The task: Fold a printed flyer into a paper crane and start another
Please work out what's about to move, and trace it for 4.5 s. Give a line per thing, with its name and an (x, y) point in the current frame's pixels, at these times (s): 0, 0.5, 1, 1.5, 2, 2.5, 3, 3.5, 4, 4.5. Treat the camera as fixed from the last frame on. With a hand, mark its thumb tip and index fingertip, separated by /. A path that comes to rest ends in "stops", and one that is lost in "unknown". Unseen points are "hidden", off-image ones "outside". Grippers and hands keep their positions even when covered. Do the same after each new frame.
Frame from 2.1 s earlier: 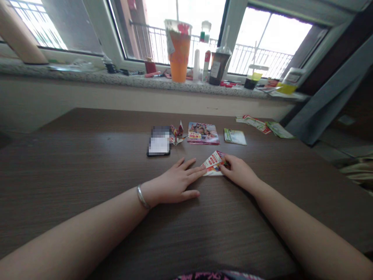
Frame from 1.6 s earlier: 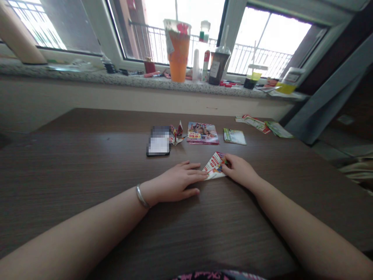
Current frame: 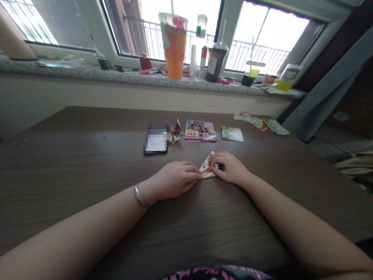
folded printed flyer: (212, 164) (212, 164) (212, 164) (212, 167) (223, 164) (223, 164) (223, 164) (223, 164) (220, 163) (220, 162)
left hand: (196, 181)/(204, 180) (196, 181)/(204, 181) (197, 181)/(201, 183) (195, 181)/(207, 176) (196, 180)/(202, 178) (197, 181)/(200, 179) (194, 181)/(194, 182) (192, 175)/(197, 177) (194, 179)/(205, 178) (197, 181)/(203, 180)

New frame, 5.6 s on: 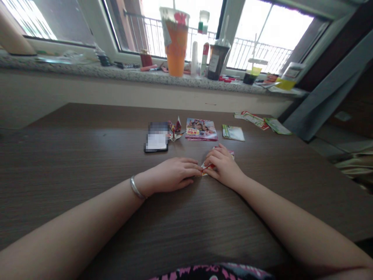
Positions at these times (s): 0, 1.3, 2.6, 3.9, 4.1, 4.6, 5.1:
folded printed flyer: (214, 158) (200, 154) stops
left hand: (193, 181)/(205, 177) (194, 185)/(201, 178) (193, 184)/(200, 180) (195, 186)/(199, 184) (195, 186)/(200, 183) (195, 188)/(208, 180) (196, 192)/(208, 183)
right hand: (203, 170)/(205, 167) (208, 169)/(203, 167) (207, 176)/(204, 177) (214, 161)/(212, 157) (215, 159)/(213, 153) (206, 170)/(210, 146) (206, 176)/(208, 148)

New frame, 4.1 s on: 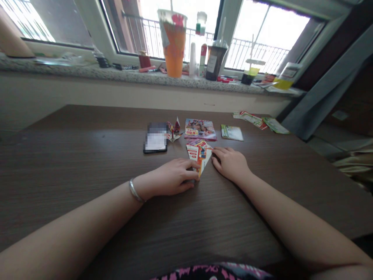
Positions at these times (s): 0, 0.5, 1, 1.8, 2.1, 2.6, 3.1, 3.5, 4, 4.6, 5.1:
folded printed flyer: (199, 155) (200, 154) (200, 154) (200, 154) (200, 154) (195, 159) (196, 162) stops
left hand: (193, 185)/(198, 182) (194, 187)/(207, 179) (194, 190)/(207, 181) (194, 195)/(207, 185) (196, 192)/(208, 175) (198, 190)/(205, 195) (195, 191)/(204, 195) (195, 188)/(205, 187) (197, 192)/(205, 183) (197, 194)/(205, 184) (198, 196)/(204, 174)
right hand: (213, 158)/(212, 152) (205, 169)/(208, 145) (204, 175)/(207, 147) (206, 167)/(211, 144) (207, 162)/(212, 142) (205, 173)/(205, 152) (206, 165)/(207, 151) (207, 166)/(210, 156) (208, 165)/(211, 158) (210, 157)/(215, 159) (206, 163)/(202, 154)

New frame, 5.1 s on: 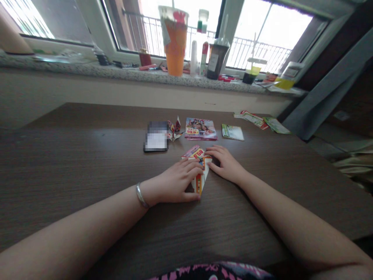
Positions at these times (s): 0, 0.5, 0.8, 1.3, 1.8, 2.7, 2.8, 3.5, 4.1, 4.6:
left hand: (201, 199)/(206, 175) (199, 192)/(201, 159) (197, 184)/(200, 162) (198, 181)/(198, 159) (197, 179)/(201, 164) (186, 153)/(188, 145) (186, 154)/(188, 147) (194, 172)/(199, 168) (194, 173)/(200, 170) (194, 175)/(200, 165)
right hand: (208, 164)/(204, 155) (208, 166)/(202, 156) (208, 166)/(203, 158) (216, 154)/(211, 162) (213, 168)/(210, 166) (209, 179)/(203, 163) (209, 177)/(203, 162) (209, 172)/(205, 159) (212, 176)/(211, 157) (214, 169)/(210, 164)

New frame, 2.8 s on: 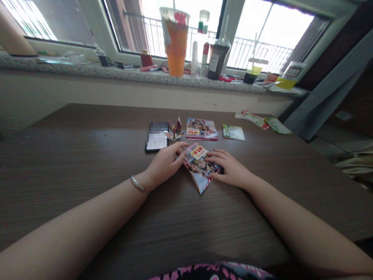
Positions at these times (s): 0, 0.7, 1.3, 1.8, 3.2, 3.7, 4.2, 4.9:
folded printed flyer: (200, 164) (200, 162) (200, 161) (199, 161) (202, 156) stops
left hand: (186, 153)/(189, 146) (194, 170)/(200, 167) (194, 171)/(201, 168) (195, 173)/(201, 163) (186, 159)/(184, 153) (189, 159)/(184, 154) (189, 160)/(182, 155) (186, 158)/(188, 157)
right hand: (209, 176)/(204, 161) (210, 171)/(205, 157) (213, 174)/(211, 156) (215, 168)/(210, 163) (220, 159)/(220, 154) (209, 164)/(214, 159) (212, 163)/(214, 158) (220, 159)/(215, 153)

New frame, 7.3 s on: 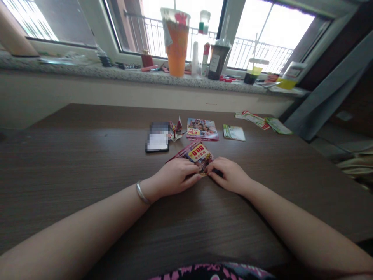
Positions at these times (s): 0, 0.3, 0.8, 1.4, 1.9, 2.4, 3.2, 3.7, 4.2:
left hand: (201, 177)/(196, 180) (197, 169)/(190, 175) (193, 169)/(185, 173) (190, 167)/(183, 171) (189, 167)/(184, 170) (188, 166)/(183, 169) (193, 168)/(194, 167) (191, 169)/(193, 169) (191, 170)/(191, 170)

